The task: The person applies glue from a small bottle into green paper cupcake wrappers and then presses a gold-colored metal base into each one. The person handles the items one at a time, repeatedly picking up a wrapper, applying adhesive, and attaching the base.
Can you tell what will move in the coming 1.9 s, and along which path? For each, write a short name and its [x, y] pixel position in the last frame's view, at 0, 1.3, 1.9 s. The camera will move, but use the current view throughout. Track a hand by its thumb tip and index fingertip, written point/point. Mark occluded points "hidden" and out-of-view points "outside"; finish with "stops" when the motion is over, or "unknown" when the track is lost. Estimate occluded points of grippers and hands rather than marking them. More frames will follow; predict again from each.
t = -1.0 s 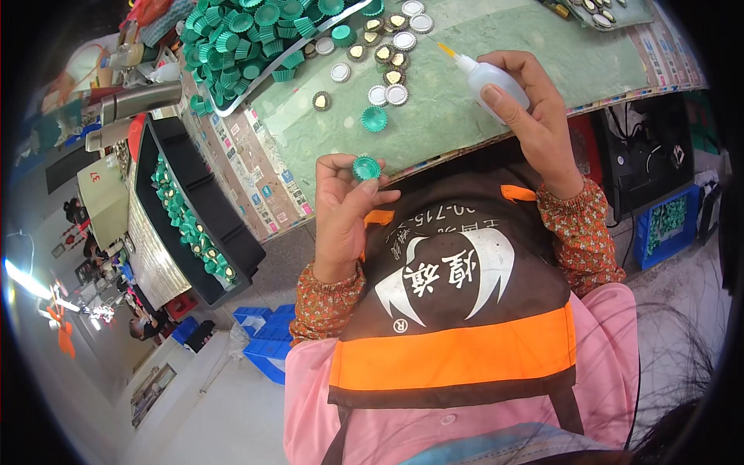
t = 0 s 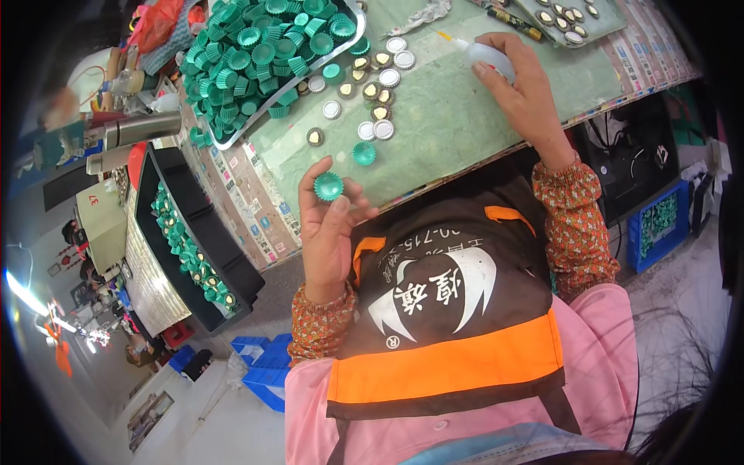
small glue bottle: [487, 60] [478, 38] [478, 38]
green cupcake wrapper: [329, 186] [346, 185] [352, 182]
round base with gold heart: [403, 59] [440, 113] [443, 115]
left hand: [343, 198]/[324, 160] [335, 197]/[340, 158] [340, 196]/[354, 161]
right hand: [479, 67]/[485, 46] [474, 116]/[463, 111] [463, 120]/[447, 107]

